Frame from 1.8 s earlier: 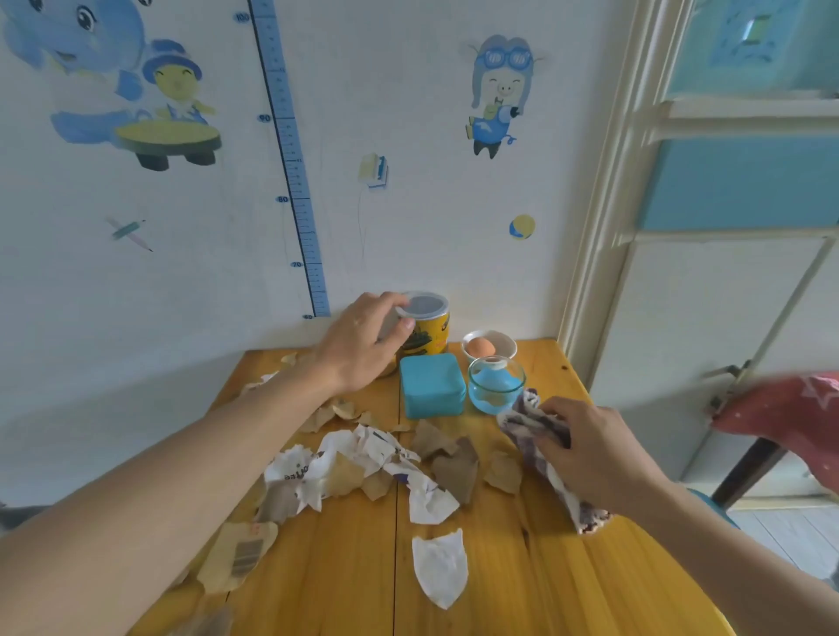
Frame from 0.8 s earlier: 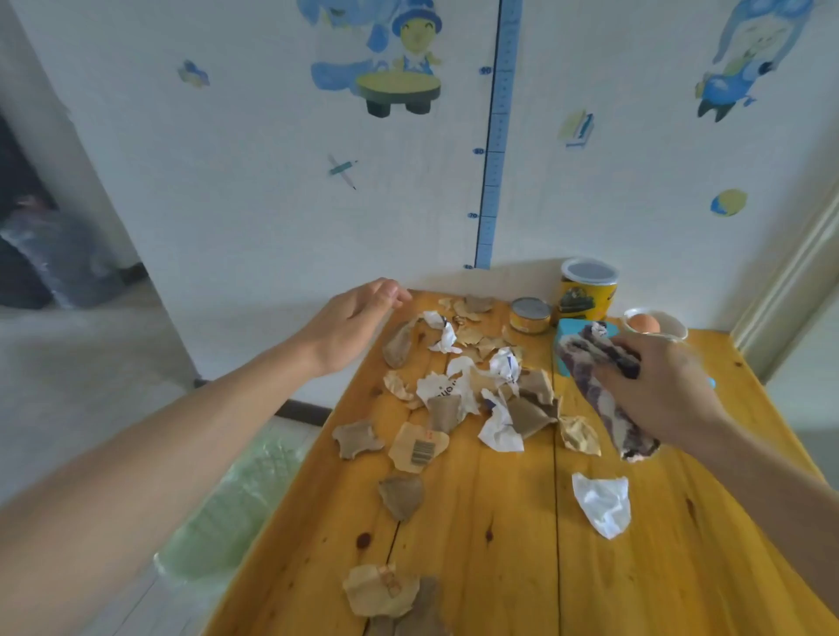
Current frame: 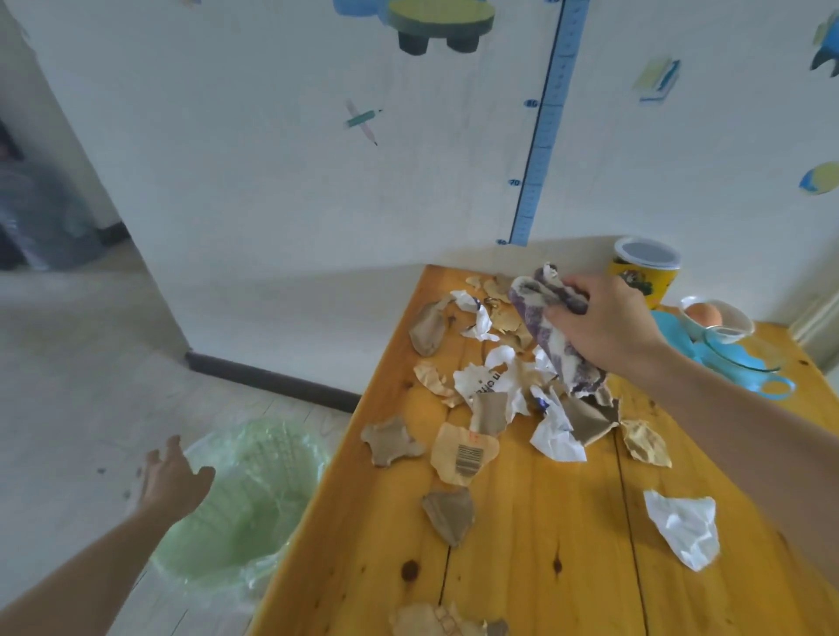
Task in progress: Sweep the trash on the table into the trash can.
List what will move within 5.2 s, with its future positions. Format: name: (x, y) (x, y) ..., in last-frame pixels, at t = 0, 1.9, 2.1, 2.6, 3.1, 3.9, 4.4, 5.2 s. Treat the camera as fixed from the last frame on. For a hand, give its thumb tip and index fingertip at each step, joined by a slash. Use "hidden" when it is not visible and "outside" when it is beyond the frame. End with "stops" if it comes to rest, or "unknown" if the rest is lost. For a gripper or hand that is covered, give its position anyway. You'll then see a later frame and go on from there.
purple and white checkered cloth: (557, 330) (471, 284) (472, 303) (484, 273) (433, 321) (516, 342) (481, 381) (412, 350)
green trash can with plastic liner: (246, 505) (284, 435) (291, 436) (297, 426) (300, 431) (299, 431) (310, 417) (303, 431)
tan paper scrap with barcode: (464, 455) (464, 455) (464, 455) (464, 455) (470, 475) (494, 547) stops
star-shaped brown cardboard scrap: (391, 442) (391, 442) (391, 442) (391, 442) (391, 442) (391, 442) (391, 442) (337, 468)
white paper scrap with black lettering: (482, 383) (482, 383) (482, 383) (482, 383) (477, 411) (487, 444) (481, 455) (476, 456)
long brown paper scrap: (429, 327) (429, 327) (417, 340) (402, 358) (396, 366) (388, 392) (388, 392) (362, 372)
small twisted white paper scrap: (480, 323) (480, 323) (452, 351) (449, 371) (447, 381) (451, 416) (437, 416) (348, 410)
left hand: (204, 477)/(170, 449) (224, 479)/(231, 486) (239, 477)/(242, 484) (257, 461)/(250, 474) (251, 460)/(244, 475) (255, 458)/(252, 467) (266, 445)/(262, 449) (259, 456)/(258, 463)
right hand: (551, 302)/(551, 303) (488, 277)/(478, 270) (487, 295)/(475, 285) (494, 259)/(482, 255) (446, 303)/(421, 297) (505, 309)/(513, 311) (467, 348)/(472, 329) (406, 312)/(418, 295)

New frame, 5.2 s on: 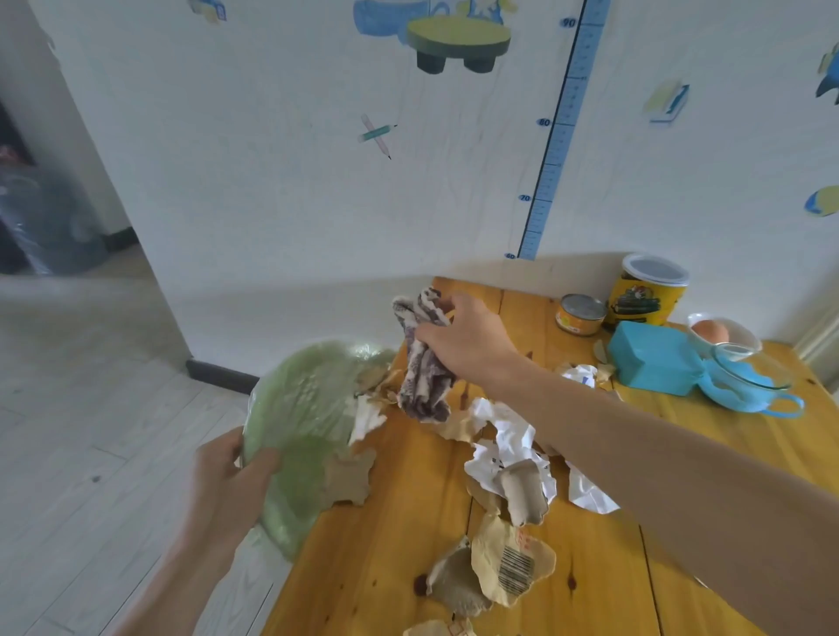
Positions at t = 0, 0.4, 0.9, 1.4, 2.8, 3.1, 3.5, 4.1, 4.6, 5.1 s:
purple and white checkered cloth: (425, 359) (460, 381) (387, 403) (384, 448) (537, 431) (489, 420) (474, 407) (484, 335) (413, 354) (407, 356)
green trash can with plastic liner: (312, 439) (314, 437) (299, 445) (288, 455) (303, 457) (300, 454) (301, 453) (303, 449) stops
white paper scrap with black lettering: (496, 459) (496, 459) (496, 459) hidden (455, 453) (408, 442) (375, 441) (375, 439) (375, 439) (369, 449)
white paper scrap with blue mark: (590, 492) (590, 492) (590, 492) (590, 492) (519, 475) (469, 465) (438, 464) (440, 470) (440, 470) (447, 484)
crumpled white and blue paper ball: (579, 376) (579, 376) (579, 376) (579, 376) hidden hidden hidden (461, 378) (440, 395) (433, 421)
small twisted white paper scrap: (366, 417) (298, 483) stops
rectangular brown cardboard scrap: (523, 492) (523, 492) hidden hidden (486, 483) (435, 469) (397, 479) (397, 479) (397, 479) (401, 500)
left hand: (268, 464)/(267, 470) (272, 463)/(272, 469) (260, 472)/(260, 485) (247, 480)/(255, 484) (263, 478)/(268, 479) (260, 477)/(268, 477) (262, 476)/(265, 480) (267, 479)/(268, 484) (273, 476)/(277, 483) (278, 473)/(282, 483)
right hand: (420, 321)/(431, 304) (449, 346)/(459, 335) (382, 364)/(399, 345) (381, 404)/(398, 383) (519, 398)/(535, 374) (473, 390)/(489, 367) (459, 373)/(470, 354) (487, 317)/(478, 306) (425, 344)/(411, 338) (425, 347)/(408, 336)

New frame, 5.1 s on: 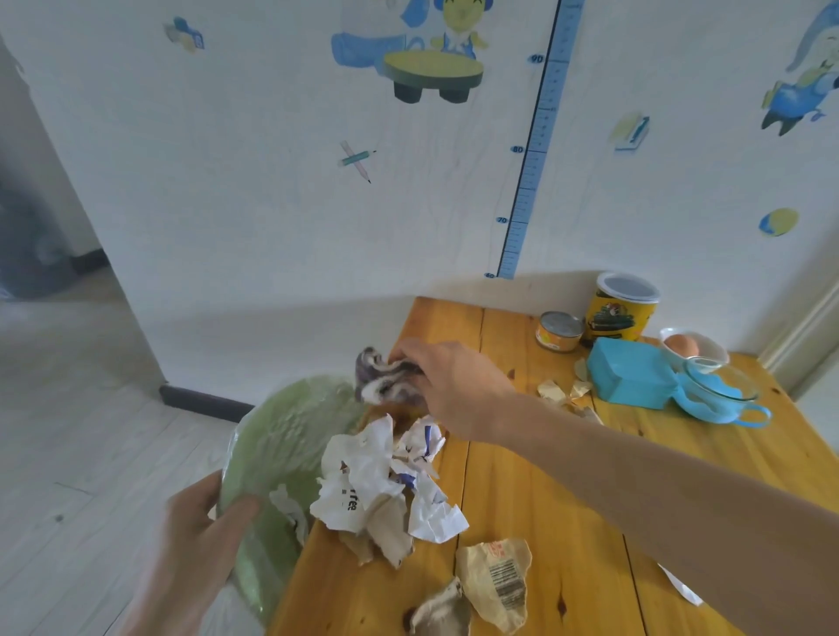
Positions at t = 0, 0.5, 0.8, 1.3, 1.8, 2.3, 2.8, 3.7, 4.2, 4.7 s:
purple and white checkered cloth: (391, 380) (494, 432) (458, 458) (390, 443) (519, 392) (518, 325) (524, 366) (446, 418) outside (439, 537)
green trash can with plastic liner: (283, 475) (286, 481) (278, 482) (276, 484) (278, 496) (280, 496) (273, 495) (248, 556) (244, 568) (247, 560)
white paper scrap with blue mark: (434, 510) (433, 507) (418, 506) (338, 491) hidden hidden hidden hidden hidden hidden
crumpled white and blue paper ball: (418, 446) (423, 441) (413, 443) (340, 435) hidden hidden hidden hidden hidden hidden
left hand: (259, 507)/(264, 517) (246, 507)/(249, 511) (241, 508)/(242, 520) (235, 509)/(238, 525) (234, 511)/(235, 524) (238, 521)/(230, 528) (216, 536)/(208, 533) (192, 580)/(198, 583) (194, 588)/(199, 588) (204, 591)/(206, 587)
right hand: (409, 370)/(392, 360) (478, 391)/(480, 377) (445, 417)/(457, 390) (388, 402)/(404, 378) (511, 358)/(517, 331) (536, 314)/(520, 312) (525, 357)/(515, 349) (465, 399)/(457, 405) outside (449, 496)/(433, 502)

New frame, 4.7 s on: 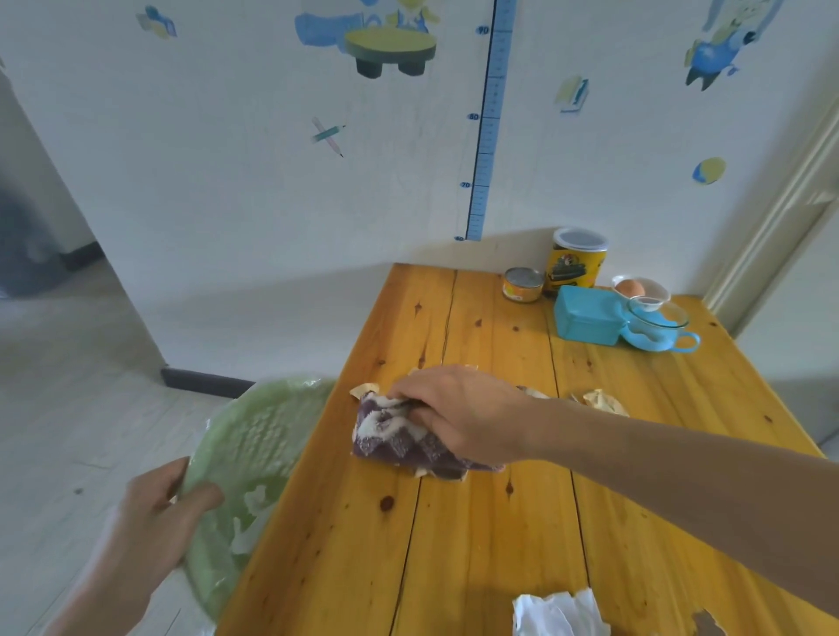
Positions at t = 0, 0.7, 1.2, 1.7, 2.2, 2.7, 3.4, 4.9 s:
purple and white checkered cloth: (406, 439) (600, 631) (565, 460) (719, 429) (587, 415) (497, 397) (450, 373) (386, 416)
green trash can with plastic liner: (252, 479) (253, 478) (251, 473) (268, 448) (273, 435) (277, 426) (276, 419) (268, 438)
tan paper scrap with barcode: (452, 467) (452, 467) (452, 467) (452, 467) (452, 467) (388, 395) (348, 391) hidden
shield-shaped brown paper scrap: (410, 502) (410, 502) (410, 502) (410, 502) (410, 502) (358, 408) (340, 416) hidden
tan paper scrap with red stamp: (410, 544) (410, 544) (410, 544) (410, 544) (410, 544) (365, 437) (353, 444) hidden
plain white crumpled paper: (627, 458) (627, 458) (627, 458) (627, 458) (557, 447) (474, 431) (437, 443) (347, 419)
dark brown folded paper scrap: (549, 387) (549, 387) (549, 387) (549, 387) (518, 423) (433, 414) (393, 423) hidden
crumpled tan paper scrap: (603, 403) (603, 403) (603, 403) (603, 403) (544, 388) (459, 376) (418, 379) (358, 370)
ragged white crumpled paper: (558, 615) (558, 615) (558, 615) (558, 615) (558, 615) (421, 473) (418, 490) (330, 474)
large torn brown paper piece: (709, 624) (648, 561) (619, 531) (610, 529) stops
flat gray-brown cardboard scrap: (432, 460) (432, 460) (432, 460) (432, 460) (432, 460) (370, 476) (362, 483) hidden
left hand: (216, 501)/(218, 499) (228, 497)/(233, 499) (229, 495)/(229, 498) (236, 467)/(241, 469) (248, 452)/(255, 456) (247, 443)/(237, 456) (246, 432)/(234, 446) (231, 455)/(221, 468)
right hand: (413, 407)/(401, 414) (593, 573)/(554, 571) (558, 429)/(540, 425) (682, 383)/(685, 359) (574, 373)/(580, 345) (481, 354)/(484, 326) (435, 336)/(436, 313) (373, 375)/(390, 338)

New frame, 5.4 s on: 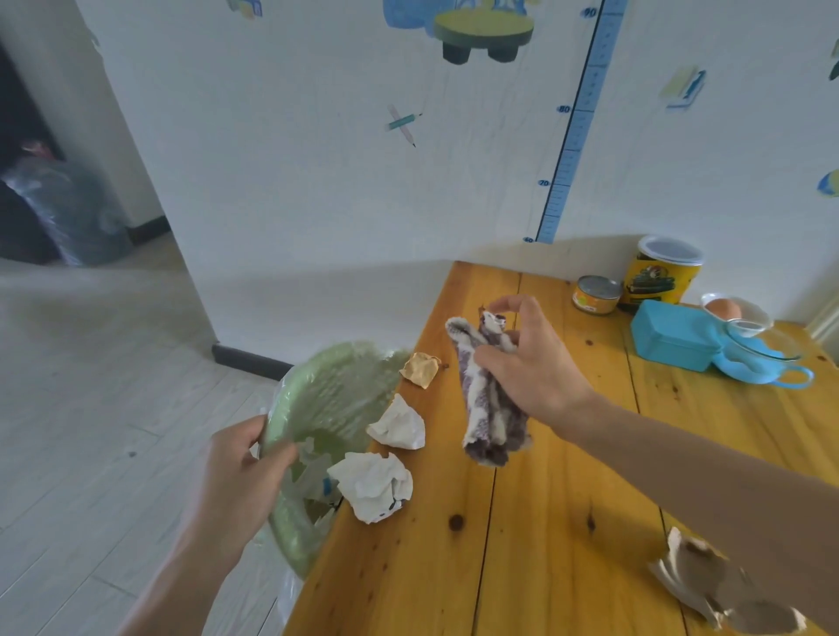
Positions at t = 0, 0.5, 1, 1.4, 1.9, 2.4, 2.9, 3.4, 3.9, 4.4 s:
purple and white checkered cloth: (488, 391) (450, 393) (435, 428) (469, 422) (779, 509) (762, 598) (523, 482) (393, 434) (390, 416) (428, 413)
green trash can with plastic liner: (328, 439) (333, 432) (335, 432) (332, 435) (325, 458) (327, 463) (326, 466) (319, 465) (305, 465) (315, 447)
ragged white crumpled paper: (371, 485) (371, 485) (364, 484) (325, 468) hidden hidden hidden hidden hidden hidden
large torn brown paper piece: (721, 587) (721, 587) (721, 587) (721, 587) (721, 587) (675, 562) (465, 467) (340, 433) (326, 507) (326, 507)
left hand: (292, 452)/(277, 470) (300, 441)/(294, 453) (305, 438)/(293, 456) (300, 439)/(300, 452) (295, 459)/(295, 472) (298, 467)/(279, 477) (302, 474)/(283, 486) (288, 465)/(289, 470) (272, 469)/(266, 476) (274, 464)/(283, 459)
right hand: (476, 345)/(489, 309) (436, 351)/(436, 325) (426, 384)/(446, 343) (460, 376)/(472, 332) (743, 447)/(734, 384) (731, 536)/(749, 483) (518, 436)/(546, 392) (394, 392)/(420, 348) (391, 378)/(418, 340) (422, 376)/(441, 343)

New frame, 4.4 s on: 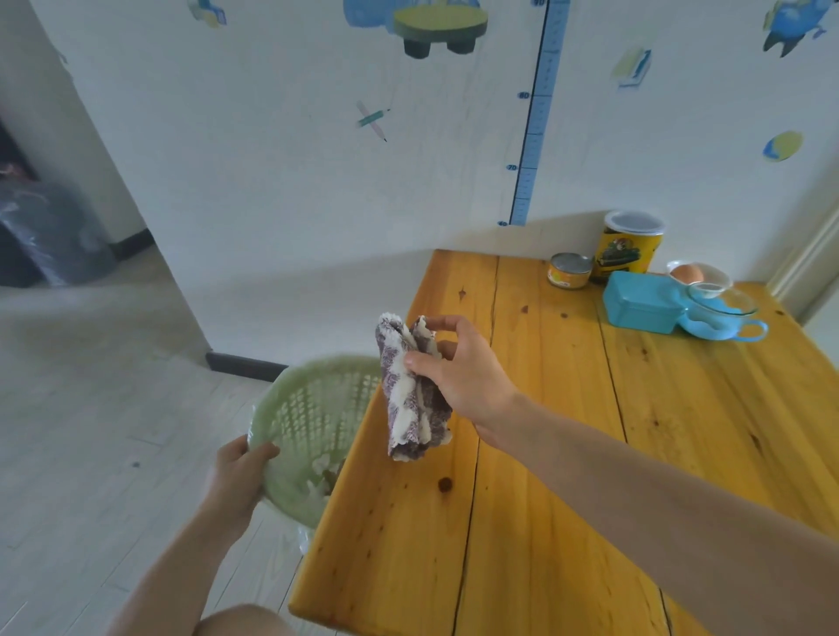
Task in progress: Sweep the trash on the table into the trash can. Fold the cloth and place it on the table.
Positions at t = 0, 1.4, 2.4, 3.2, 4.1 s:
purple and white checkered cloth: (413, 388) (485, 393) (641, 378) (623, 398) (621, 402)
green trash can with plastic liner: (312, 433) (326, 465) (326, 465) (326, 465) hidden
left hand: (274, 453)/(283, 448) (307, 374)/(306, 368) (587, 341)/(608, 337) (582, 377)/(573, 341) (579, 322)/(566, 311)
right hand: (404, 355)/(421, 324) (476, 355)/(491, 327) (678, 330)/(698, 298) (650, 416)/(656, 365) (688, 415)/(693, 399)

